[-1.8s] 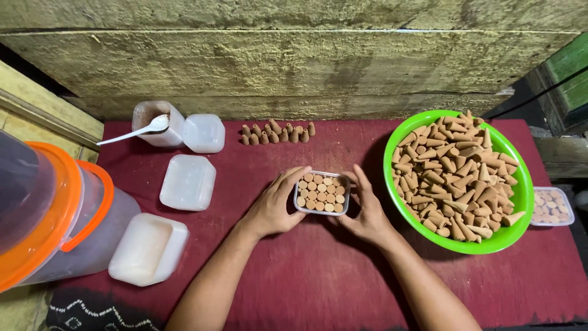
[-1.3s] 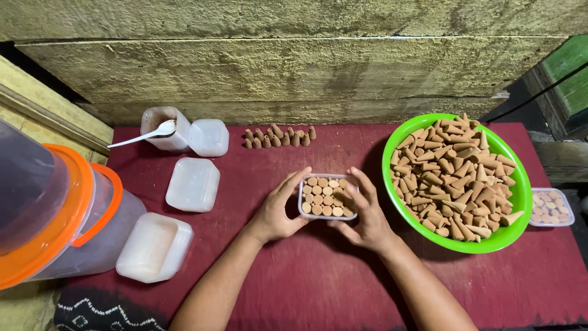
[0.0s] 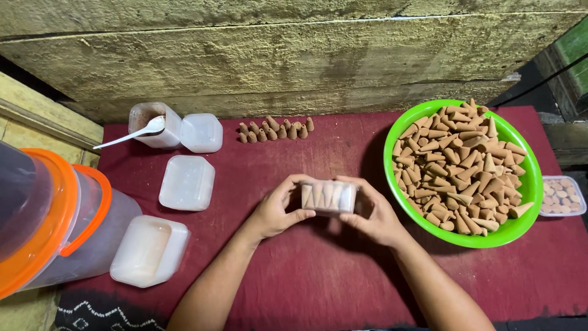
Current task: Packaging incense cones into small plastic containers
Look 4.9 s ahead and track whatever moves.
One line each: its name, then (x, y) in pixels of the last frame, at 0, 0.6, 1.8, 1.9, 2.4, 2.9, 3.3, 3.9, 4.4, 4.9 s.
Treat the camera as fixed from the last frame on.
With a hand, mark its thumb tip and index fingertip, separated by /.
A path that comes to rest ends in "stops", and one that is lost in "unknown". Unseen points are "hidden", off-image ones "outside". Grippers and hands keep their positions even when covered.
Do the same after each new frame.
small clear plastic container filled with incense cones: (328, 197) (323, 189) (327, 187) (327, 187) (329, 188) (339, 189) (350, 180) stops
left hand: (317, 214)/(315, 180) (312, 212)/(323, 192) (316, 210)/(322, 202) (314, 207)/(321, 202) (315, 208)/(319, 206) (321, 202)/(328, 205) (406, 195)/(405, 193) (425, 157)/(425, 157) (425, 166)/(427, 162) (404, 176)/(408, 174)
right hand: (339, 219)/(341, 177) (341, 223)/(329, 197) (346, 221)/(329, 208) (347, 220)/(332, 208) (351, 214)/(336, 211) (404, 256)/(395, 249) (497, 214)/(490, 210) (516, 183)/(528, 161) (515, 183)/(524, 161) (509, 186)/(519, 163)

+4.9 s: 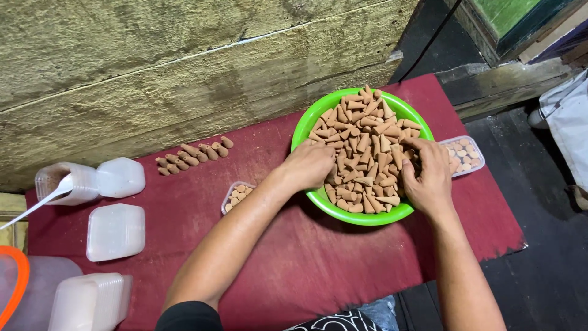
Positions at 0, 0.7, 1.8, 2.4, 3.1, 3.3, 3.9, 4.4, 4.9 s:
small clear plastic container filled with incense cones: (239, 198) (239, 198) (239, 198) (231, 212) (232, 205) stops
brown incense cone: hidden hidden (273, 187) (251, 216) hidden hidden hidden hidden hidden
left hand: (320, 171)/(324, 168) (333, 172)/(332, 175) (276, 177)/(277, 176) (239, 220)/(233, 189) (246, 221)/(232, 180) stops
right hand: (404, 161)/(406, 139) (403, 161)/(404, 141) (275, 197)/(270, 182) (255, 221)/(248, 213) (245, 227)/(244, 225) (244, 228)/(242, 226) (242, 229)/(242, 228) (245, 233)/(242, 230) (246, 237)/(246, 231)

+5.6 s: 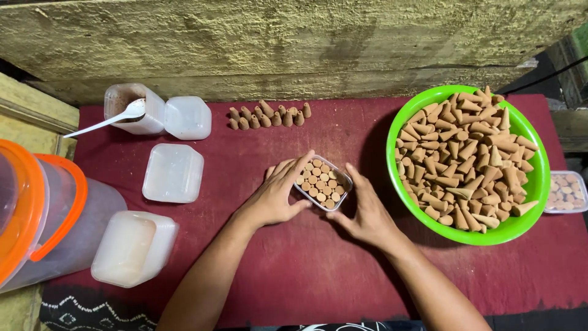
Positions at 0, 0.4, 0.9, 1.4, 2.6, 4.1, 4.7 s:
small clear plastic container filled with incense cones: (322, 183) (327, 189) (332, 190) (334, 192) (329, 193) (322, 189) (325, 189)
left hand: (308, 209)/(313, 151) (314, 209)/(310, 151) (314, 208)/(313, 162) (326, 209)/(324, 170) (317, 199)/(317, 172) (314, 186)/(310, 179) (309, 187)/(310, 176)
right hand: (327, 216)/(349, 162) (350, 210)/(364, 158) (332, 219)/(350, 169) (338, 211)/(346, 177) (341, 208)/(338, 176) (336, 206)/(333, 181) (338, 203)/(333, 174)

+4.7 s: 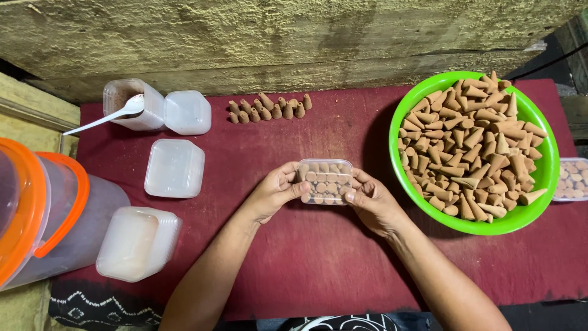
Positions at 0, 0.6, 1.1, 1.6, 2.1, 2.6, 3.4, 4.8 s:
small clear plastic container filled with incense cones: (326, 182) (327, 181) (328, 182) (329, 183) (340, 186) (340, 179) (335, 196) (327, 189)
left hand: (310, 181)/(312, 169) (313, 182)/(312, 169) (315, 187)/(311, 170) (314, 188)/(312, 174) (318, 205)/(328, 185) (308, 186)/(306, 146) (326, 194)/(326, 170) (321, 198)/(319, 156)
right hand: (340, 197)/(335, 167) (343, 191)/(339, 163) (341, 194)/(337, 169) (340, 196)/(337, 172) (372, 205)/(346, 153) (344, 197)/(355, 156) (332, 194)/(340, 168) (337, 208)/(337, 157)

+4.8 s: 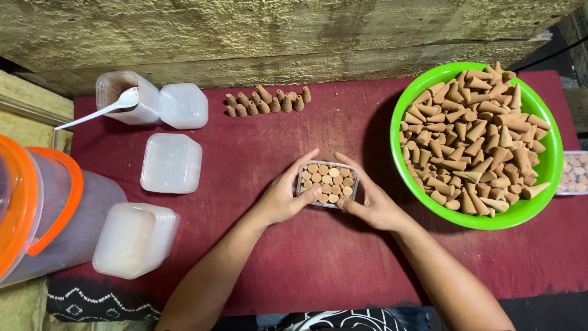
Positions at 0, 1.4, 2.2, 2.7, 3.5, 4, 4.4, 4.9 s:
small clear plastic container filled with incense cones: (327, 184) (319, 185) (314, 198) stops
clear rectangular plastic lid: (171, 163) (171, 163) (171, 163) (171, 163) (153, 134) (305, 102) (319, 118) (317, 143)
left hand: (321, 193)/(319, 150) (294, 167)/(302, 169) (245, 170)/(259, 173) (206, 251)/(218, 240) (201, 254)/(209, 251) (221, 201)/(227, 210) (281, 138)/(287, 126) (290, 151)/(295, 126)
right hand: (337, 202)/(337, 150) (325, 206)/(330, 160) (342, 182)/(347, 192) (223, 191)/(219, 184) (170, 164)/(168, 168) (345, 115)/(345, 112) (351, 147)/(352, 138) (349, 159)/(352, 137)

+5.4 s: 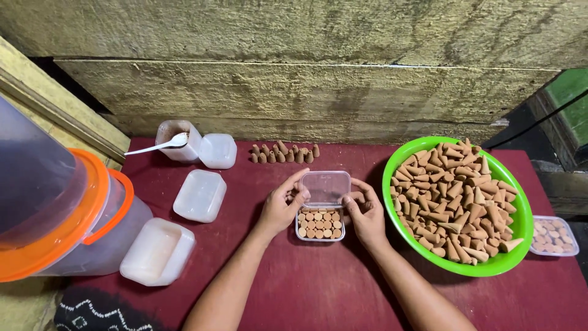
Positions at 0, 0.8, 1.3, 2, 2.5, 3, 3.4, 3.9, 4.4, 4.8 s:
clear rectangular plastic lid: (324, 188) (318, 205) (306, 201) (291, 197) (304, 195) (274, 192) (252, 178) (292, 185) hidden hidden
left hand: (306, 192)/(307, 170) (284, 197)/(315, 169) (248, 178)/(275, 153) (260, 173)/(289, 157) (300, 191)/(308, 173) (254, 176)/(281, 155) (241, 171)/(253, 148) (276, 172)/(302, 154) (319, 176)/(344, 155) (338, 204)/(342, 171)
right hand: (346, 198)/(351, 179) (329, 223)/(312, 209) (247, 229)/(249, 180) (316, 211)/(313, 199) (299, 201)/(309, 170) (296, 171)/(307, 135) (272, 169)/(278, 137) (312, 170)/(325, 136) (333, 188)/(339, 156) (331, 201)/(321, 166)

